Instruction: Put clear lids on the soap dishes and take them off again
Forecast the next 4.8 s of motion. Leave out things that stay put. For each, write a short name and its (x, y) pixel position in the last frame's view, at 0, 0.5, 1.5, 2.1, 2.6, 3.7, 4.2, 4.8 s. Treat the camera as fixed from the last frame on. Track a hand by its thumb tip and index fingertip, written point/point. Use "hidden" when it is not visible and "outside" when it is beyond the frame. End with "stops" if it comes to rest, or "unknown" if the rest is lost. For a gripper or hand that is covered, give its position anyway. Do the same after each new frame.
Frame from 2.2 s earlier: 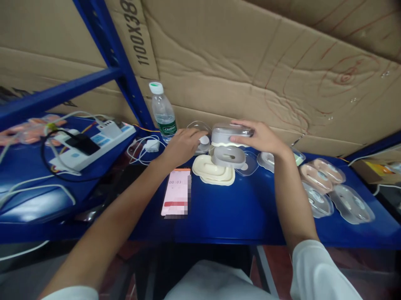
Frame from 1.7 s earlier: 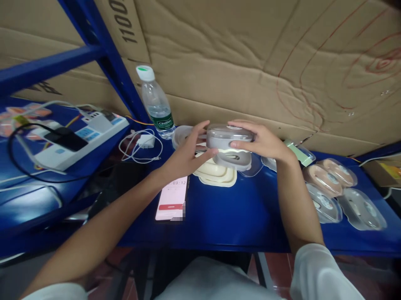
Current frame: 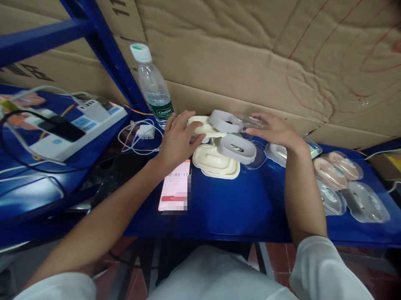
clear plastic lid: (252, 123) (252, 131) (264, 142) stops
cream soap dish tray: (206, 127) (210, 119) stops
grey slotted soap dish insert: (276, 154) (276, 154) (278, 160) (250, 200) (243, 206) (256, 146) (262, 149) (265, 153)
clear plastic lid: (278, 151) (278, 151) (280, 156) (251, 194) (277, 152) (293, 167) stops
cream soap dish tray: hidden hidden hidden hidden (239, 220) (223, 170) stops
grey slotted soap dish insert: (331, 200) (331, 200) (331, 200) (331, 200) (331, 200) (331, 200) (331, 200) (313, 198)
clear plastic lid: (332, 197) (332, 197) (332, 197) (332, 197) (332, 197) (332, 197) (332, 197) (314, 194)
left hand: (204, 135)/(204, 127) (214, 150)/(210, 124) (196, 135)/(194, 123) (253, 231)/(222, 185) (241, 224)/(224, 186) (225, 186)/(210, 156) (217, 179)/(217, 158) (232, 227)/(239, 206)
right hand: (245, 130)/(247, 116) (246, 141)/(244, 124) (271, 163)/(280, 143) (258, 217)/(248, 183) (271, 168)/(274, 144) (261, 159)/(254, 148) (263, 161)/(261, 148) (309, 208)/(322, 187)

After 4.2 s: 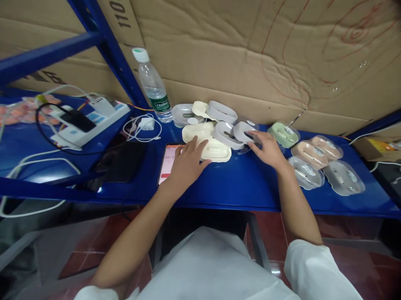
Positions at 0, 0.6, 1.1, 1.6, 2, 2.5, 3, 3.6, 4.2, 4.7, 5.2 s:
clear plastic lid: (273, 147) (273, 147) (273, 147) (273, 147) (273, 147) (273, 147) (273, 147) (275, 146) (276, 146) (276, 159) (275, 158)
grey slotted soap dish insert: (306, 173) (292, 173) (232, 180) (231, 181) (228, 178) (230, 177) (231, 172) (247, 119) (236, 112) stops
clear plastic lid: (308, 170) (294, 170) (235, 176) (249, 117) (258, 125) stops
cream soap dish tray: hidden hidden (232, 193) (231, 192) (231, 190) (230, 189) (229, 181) (238, 194) (235, 197) (199, 102) (200, 102)
left hand: (208, 159)/(207, 142) (219, 194)/(224, 176) (223, 206)/(230, 188) (230, 196)/(232, 185) (229, 192)/(229, 183) (228, 194)/(228, 180) (222, 193)/(232, 183) (229, 204)/(236, 199) (224, 209)/(230, 203) (199, 102)/(196, 102) (200, 114)/(200, 102)
right hand: (247, 143)/(247, 133) (290, 183)/(300, 163) (235, 188)/(228, 165) (240, 116)/(238, 107) (240, 176)/(233, 158) (235, 193)/(228, 182) (240, 179)/(237, 175) (268, 122)/(265, 117) (275, 136)/(276, 125) (274, 173)/(279, 158) (275, 172)/(279, 159)

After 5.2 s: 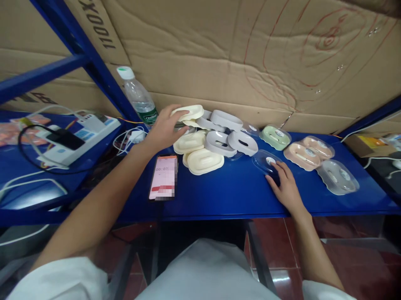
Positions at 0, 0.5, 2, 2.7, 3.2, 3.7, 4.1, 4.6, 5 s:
clear plastic lid: (268, 163) (222, 181) (257, 167) (257, 167) (265, 162) (269, 166) stops
cream soap dish tray: (205, 161) (205, 161) (205, 161) (205, 161) (205, 161) (205, 161) (205, 161) (205, 161) (184, 160)
green slotted soap dish insert: (275, 137) (275, 137) (270, 139) (217, 189) (224, 187) (239, 178) (240, 174) stops
pink slotted soap dish insert: (302, 156) (302, 156) (302, 156) (302, 156) (302, 156) (298, 157) (295, 156) (281, 179) (220, 205)
clear plastic lid: (304, 153) (304, 153) (304, 153) (304, 153) (304, 153) (299, 155) (297, 154) (286, 178) (222, 203)
left hand: (188, 124)/(188, 113) (223, 215)/(229, 200) (220, 206)/(226, 197) (212, 207)/(219, 202) (220, 206)/(226, 195) (239, 204)/(242, 193) (240, 207)/(243, 194) (241, 207)/(246, 189) (214, 223)/(206, 192)
right hand: (268, 177)/(272, 163) (267, 161)/(267, 147) (278, 142)/(277, 141) (233, 206)/(224, 194) (262, 181)/(257, 171) (296, 163)/(301, 151) (293, 159)/(300, 148) (280, 188)/(292, 176) (223, 220)/(222, 212)

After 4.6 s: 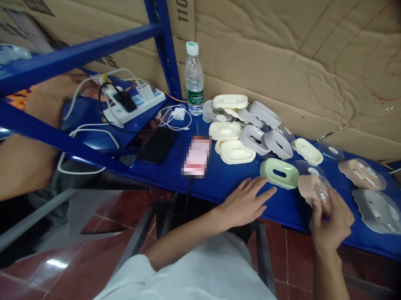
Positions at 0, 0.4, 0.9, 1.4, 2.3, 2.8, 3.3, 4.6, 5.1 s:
cream soap dish tray: (237, 152) (219, 145) (212, 145) (234, 139) (259, 135) stops
green slotted soap dish insert: (279, 173) (279, 173) (279, 173) (279, 173) (261, 178) (287, 172) stops
pink slotted soap dish insert: (313, 191) (249, 197) (268, 200) (282, 203) (300, 204) (285, 204) (251, 193) (251, 173) (297, 125)
clear plastic lid: (320, 191) (253, 196) (273, 199) (285, 203) (301, 204) (279, 199) (245, 190) (291, 147) (291, 147)
cream soap dish tray: hidden hidden hidden hidden hidden hidden (249, 209) (244, 188) (242, 180)
left hand: (266, 205)/(276, 189) (238, 211)/(239, 180) (213, 166)/(212, 150) (224, 150)/(227, 147) (242, 196)/(243, 190) (269, 221)/(266, 172) (242, 212)/(231, 172) (237, 193)/(234, 167) (231, 195)/(239, 195)
right hand: (308, 200)/(328, 191) (247, 211)/(250, 203) (263, 211)/(270, 205) (272, 214)/(281, 207) (290, 216)/(307, 207) (279, 216)/(288, 205) (246, 209)/(250, 183) (253, 187)/(246, 181) (291, 139)/(293, 129)

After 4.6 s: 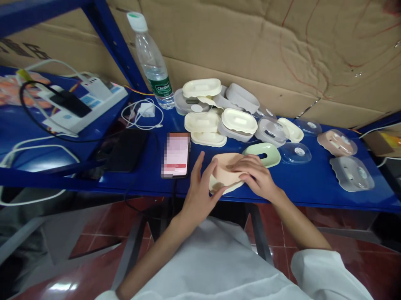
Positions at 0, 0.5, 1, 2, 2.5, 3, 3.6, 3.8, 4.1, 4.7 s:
clear plastic lid: (296, 153) (296, 154) (296, 154) (318, 154) stops
pink slotted soap dish insert: (227, 168) (269, 110) (291, 119) stops
cream soap dish tray: (224, 185) (224, 175) (230, 164) (247, 155) stops
grey slotted soap dish insert: (352, 173) (352, 173) (352, 173) (352, 173) (350, 179) (309, 178) (235, 184) (235, 183) (237, 182) (217, 162)
clear plastic lid: (354, 171) (354, 171) (354, 171) (354, 171) (353, 177) (320, 178) (236, 178) (238, 173) (275, 130) (276, 117)
cream soap dish tray: hidden hidden hidden hidden hidden hidden (234, 198) (235, 197) (234, 191) (234, 182)
left hand: (225, 186)/(216, 161) (218, 189)/(227, 187) (224, 179)/(231, 174) (232, 187)/(233, 178) (232, 186)/(233, 179) (239, 182)/(240, 173) (225, 194)/(219, 170) (225, 197)/(220, 172) (236, 197)/(240, 188) (221, 180)/(224, 170)
right hand: (238, 178)/(231, 173) (272, 122)/(272, 111) (289, 161)/(292, 148) (308, 171)/(311, 158) (332, 180)/(364, 172) (296, 195)/(322, 185) (243, 199)/(246, 179) (245, 190)/(249, 172) (272, 144)/(285, 129) (237, 201)/(235, 186)

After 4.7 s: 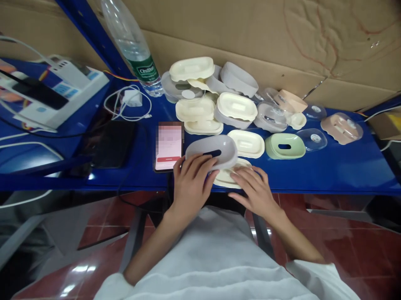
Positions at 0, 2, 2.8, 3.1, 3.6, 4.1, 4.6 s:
grey slotted soap dish insert: (211, 153) (263, 143) stops
cream soap dish tray: (231, 174) (293, 171) (290, 171) stops
pink slotted soap dish insert: (341, 128) (314, 171) (227, 174) (230, 171) (235, 173) (231, 171) (232, 170)
clear plastic lid: (344, 126) (331, 175) (227, 172) (255, 136) (285, 108) (280, 111) (280, 111)
left hand: (217, 172)/(220, 162) (283, 177)/(292, 156) (228, 196)/(209, 158) (228, 192)/(225, 167) (230, 193)/(227, 174) (233, 189)/(223, 157) (228, 193)/(220, 157)
right hand: (235, 192)/(232, 177) (304, 183)/(335, 173) (236, 191)/(241, 166) (260, 152)/(269, 124) (273, 126)/(280, 101) (237, 186)/(231, 172) (245, 184)/(239, 172)

